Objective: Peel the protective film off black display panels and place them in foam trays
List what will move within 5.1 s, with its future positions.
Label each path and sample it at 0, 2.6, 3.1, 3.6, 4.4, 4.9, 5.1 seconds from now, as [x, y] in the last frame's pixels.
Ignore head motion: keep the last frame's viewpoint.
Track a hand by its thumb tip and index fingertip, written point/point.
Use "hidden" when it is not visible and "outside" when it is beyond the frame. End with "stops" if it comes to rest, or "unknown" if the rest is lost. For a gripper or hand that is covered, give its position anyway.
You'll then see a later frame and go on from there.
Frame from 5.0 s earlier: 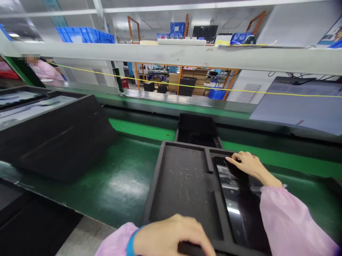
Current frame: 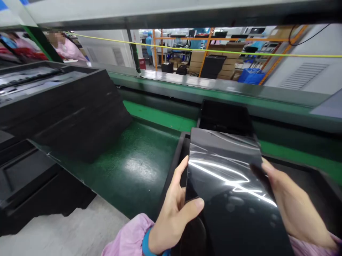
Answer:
black display panel: [232, 203] [267, 198] [253, 215] [235, 217] [228, 241] [226, 251] [222, 248]
clear protective film: hidden hidden hidden hidden [207, 177] [214, 175] [205, 166]
left hand: [204, 199]/[187, 157] [214, 250]/[192, 175] [197, 235]/[174, 172] [203, 223]/[182, 167] [175, 186]/[175, 157] [180, 178]/[185, 159] [187, 181]/[193, 164]

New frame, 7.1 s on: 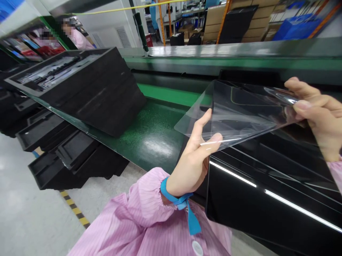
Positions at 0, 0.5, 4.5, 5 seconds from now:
black display panel: [270, 167] [266, 165] [222, 163] [204, 158]
clear protective film: [238, 114] [237, 115] [222, 163] hidden
black two-slot foam tray: outside outside outside [241, 164]
left hand: [224, 133]/[214, 108] [220, 136]/[216, 108] [192, 156]/[190, 131] [170, 161]/[173, 136]
right hand: [293, 105]/[300, 118] [295, 98]/[298, 116] [238, 138]/[243, 131] unknown

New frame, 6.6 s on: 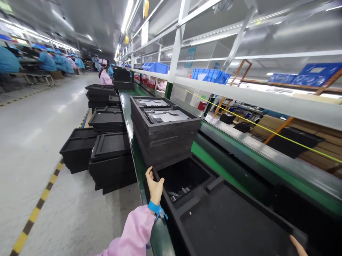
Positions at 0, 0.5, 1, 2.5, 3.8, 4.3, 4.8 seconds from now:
black display panel: [183, 179] [178, 169] [171, 155] hidden [175, 160] stops
black two-slot foam tray: [214, 210] [202, 203] [178, 180] [185, 180] stops
left hand: [161, 174]/[153, 166] [153, 163]/[150, 159] [151, 149]/[147, 144] outside/[224, 227] outside/[231, 233] outside/[229, 233] outside/[228, 232]

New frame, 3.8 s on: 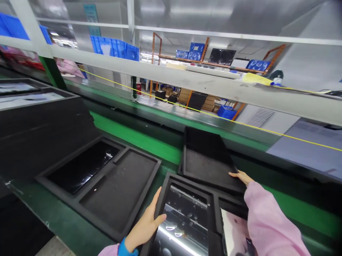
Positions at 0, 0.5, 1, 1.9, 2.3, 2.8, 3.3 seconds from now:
empty black foam tray: hidden [188, 149] [236, 168] [227, 169] stops
left hand: [164, 212]/[160, 187] [164, 213]/[159, 187] [166, 211]/[159, 187] [140, 205]/[147, 184] [129, 220]/[141, 197] [133, 216]/[146, 194] [132, 218]/[145, 196]

